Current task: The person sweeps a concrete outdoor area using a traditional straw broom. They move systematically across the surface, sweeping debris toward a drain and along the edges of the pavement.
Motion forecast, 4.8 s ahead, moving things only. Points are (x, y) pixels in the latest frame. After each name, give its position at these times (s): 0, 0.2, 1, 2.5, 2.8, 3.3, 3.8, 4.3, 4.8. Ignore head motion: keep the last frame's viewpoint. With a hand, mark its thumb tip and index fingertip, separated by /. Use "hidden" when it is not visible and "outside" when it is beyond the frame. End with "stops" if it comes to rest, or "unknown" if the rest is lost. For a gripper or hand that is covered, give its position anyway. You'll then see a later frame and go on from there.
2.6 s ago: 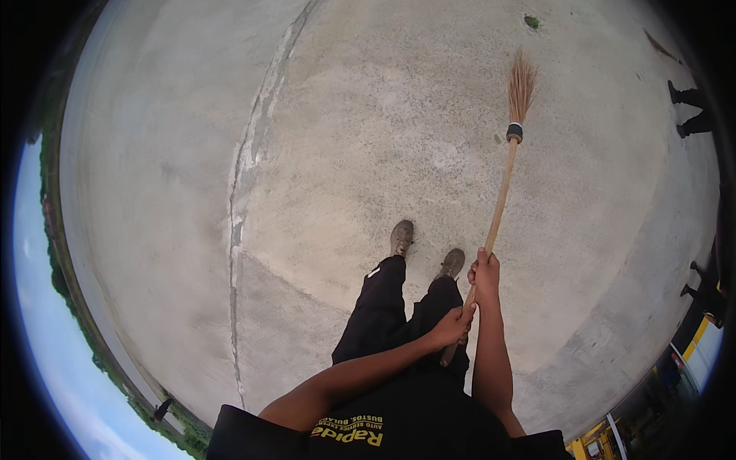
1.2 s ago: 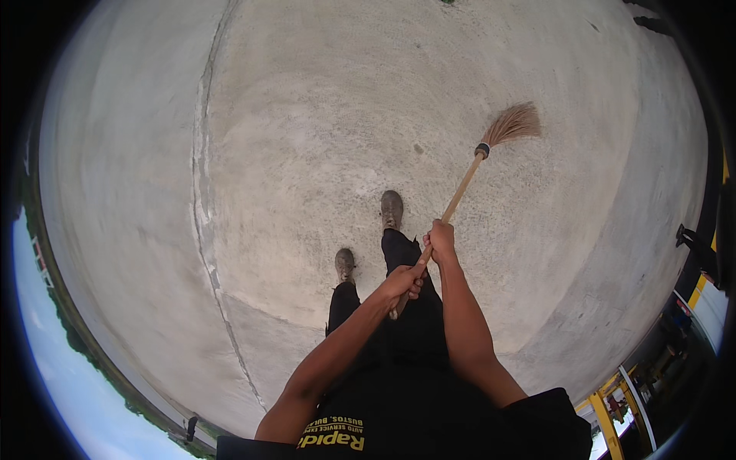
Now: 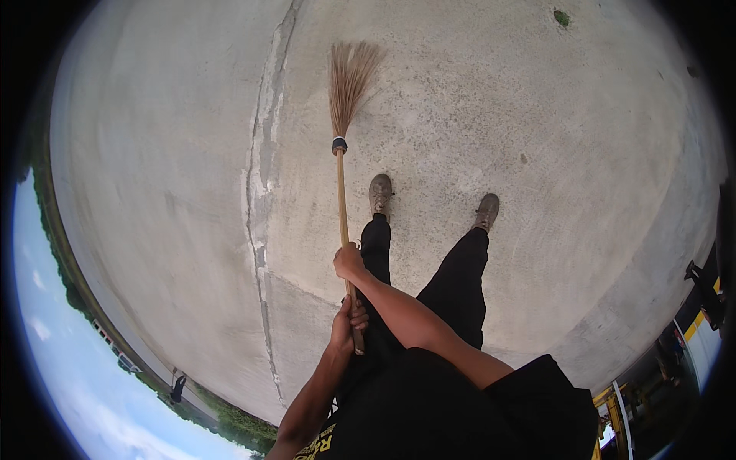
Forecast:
straw broom with wooden handle: (342, 187) (256, 205) (229, 238) (170, 257) (214, 239) (347, 301) (410, 335) (534, 302) (611, 260)
left hand: (348, 291)/(361, 299) (318, 263)/(336, 264) (278, 275)/(288, 276) (182, 346)/(189, 338) (159, 427)/(165, 425) outside outside outside (568, 285)/(547, 301)
right hand: (338, 250)/(344, 254) (292, 239)/(302, 247) (261, 255)/(272, 258) (196, 273)/(201, 277) (240, 267)/(242, 273) (346, 336)/(347, 343) (389, 371)/(385, 375) (496, 350)/(491, 355) (578, 271)/(574, 277)

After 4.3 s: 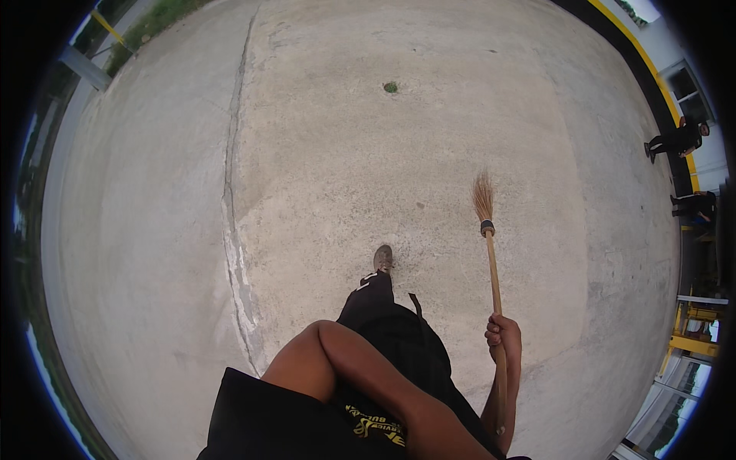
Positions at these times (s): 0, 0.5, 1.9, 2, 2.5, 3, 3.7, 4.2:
straw broom with wooden handle: (492, 258) (540, 197) (442, 154) (400, 147) (458, 108) (311, 133) (347, 93) (230, 146)
left hand: outside (508, 229)/(507, 255) (452, 198)/(458, 205) (429, 189)/(439, 196) (462, 164)/(465, 176) (342, 164)/(354, 164) (338, 136)/(343, 145) (264, 159)/(276, 157)
right hand: (495, 314)/(494, 321) (524, 226)/(524, 232) (429, 194)/(431, 197) (395, 191)/(395, 192) (454, 147)/(461, 143) (324, 168)/(327, 161) (343, 126)/(356, 120) (250, 166)/(252, 163)

